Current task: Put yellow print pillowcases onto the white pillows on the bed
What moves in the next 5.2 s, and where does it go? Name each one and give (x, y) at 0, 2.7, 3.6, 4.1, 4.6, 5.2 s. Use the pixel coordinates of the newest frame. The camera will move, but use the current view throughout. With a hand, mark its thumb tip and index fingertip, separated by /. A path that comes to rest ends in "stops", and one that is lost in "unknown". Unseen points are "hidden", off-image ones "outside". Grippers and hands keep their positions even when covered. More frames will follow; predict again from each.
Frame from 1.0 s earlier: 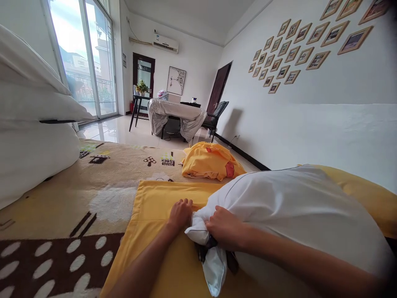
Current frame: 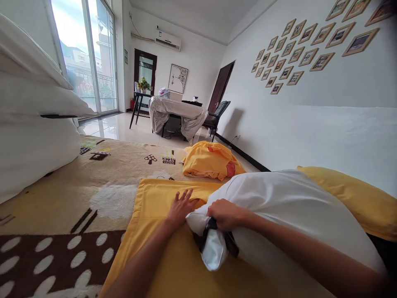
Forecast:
white pillow: (290, 225) (297, 227) (310, 232) (302, 227) (304, 231) (293, 230)
yellow pillowcase: (183, 250) (192, 254) (200, 259) (201, 258) (206, 257) (181, 243)
left hand: (193, 206)/(198, 201) (207, 227)/(209, 218) (215, 222)/(208, 226) (207, 221)/(205, 227) (213, 226)/(212, 232) (206, 225)/(201, 231)
right hand: (219, 223)/(214, 223) (212, 201)/(205, 198) (206, 216)/(196, 197) (230, 230)/(209, 216) (226, 235)/(214, 233) (202, 193)/(202, 185)

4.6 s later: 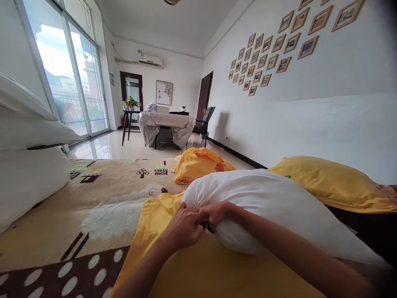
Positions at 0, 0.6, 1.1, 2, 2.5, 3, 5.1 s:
white pillow: (273, 217) (267, 218) (275, 221) (276, 222) (289, 220) hidden (277, 223)
yellow pillowcase: (192, 258) (171, 251) (169, 258) (165, 255) (163, 259) (165, 257) (195, 245)
left hand: (197, 227)/(197, 233) (193, 228)/(189, 235) (188, 222)/(182, 227) (182, 210)/(187, 204) (186, 206)/(185, 209) (193, 208)/(198, 209) (179, 210)/(189, 202)
right hand: (212, 235)/(202, 235) (188, 198)/(189, 191) (199, 220)/(195, 217) (197, 210)/(195, 211) (188, 239)/(187, 241) unknown

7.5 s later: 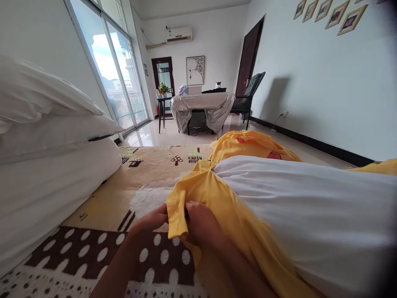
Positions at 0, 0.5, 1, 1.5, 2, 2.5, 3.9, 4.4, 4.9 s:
right hand: (184, 219)/(184, 217) (184, 216)/(184, 214) (201, 203)/(199, 207) (185, 210)/(181, 216) (181, 216)/(182, 216) (188, 203)/(189, 207) (192, 212)/(194, 218) (183, 218)/(179, 222) (184, 208)/(188, 213)

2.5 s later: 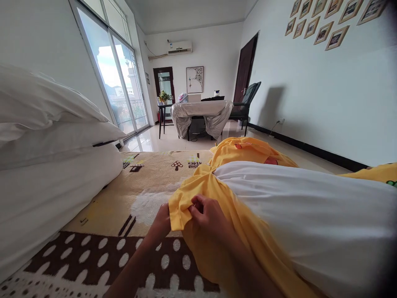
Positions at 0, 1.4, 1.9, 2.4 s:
left hand: (185, 215)/(182, 216) (173, 203)/(176, 199) (182, 222)/(181, 220) (185, 213)/(185, 212)
right hand: (189, 205)/(190, 210) (193, 215)/(195, 221) (185, 219)/(181, 224) (186, 210)/(190, 215)

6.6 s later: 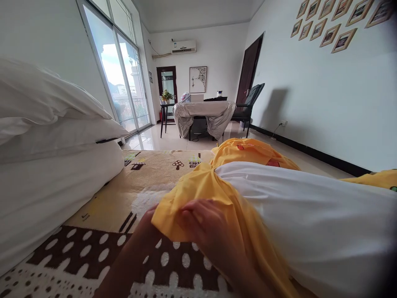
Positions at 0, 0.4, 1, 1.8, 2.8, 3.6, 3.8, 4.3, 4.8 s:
left hand: (164, 205)/(167, 195) (188, 217)/(191, 205) (187, 213)/(187, 213) (184, 207)/(185, 217) (162, 195)/(164, 191) (150, 187)/(147, 195) (159, 197)/(156, 211) (172, 207)/(166, 216) (180, 209)/(181, 212)
right hand: (189, 213)/(183, 214) (186, 211)/(186, 215) (188, 204)/(191, 208) (185, 211)/(185, 213) (185, 217)/(181, 221) (187, 244)/(182, 248) (187, 244)/(183, 249) (179, 215)/(174, 216) (179, 209)/(183, 217)

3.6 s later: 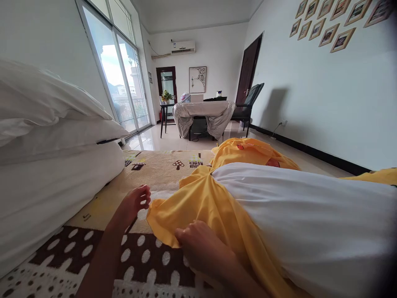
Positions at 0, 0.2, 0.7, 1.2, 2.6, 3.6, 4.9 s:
left hand: (150, 187)/(148, 195) (159, 197)/(156, 211) (173, 207)/(167, 216) (181, 209)/(181, 212) (181, 209)/(185, 209) (184, 204)/(184, 207) (178, 202)/(181, 205)
right hand: (188, 243)/(183, 248) (188, 244)/(183, 248) (180, 214)/(175, 215) (179, 208)/(183, 217) (182, 207)/(186, 210) (185, 207)/(182, 210) (181, 210)/(180, 213)

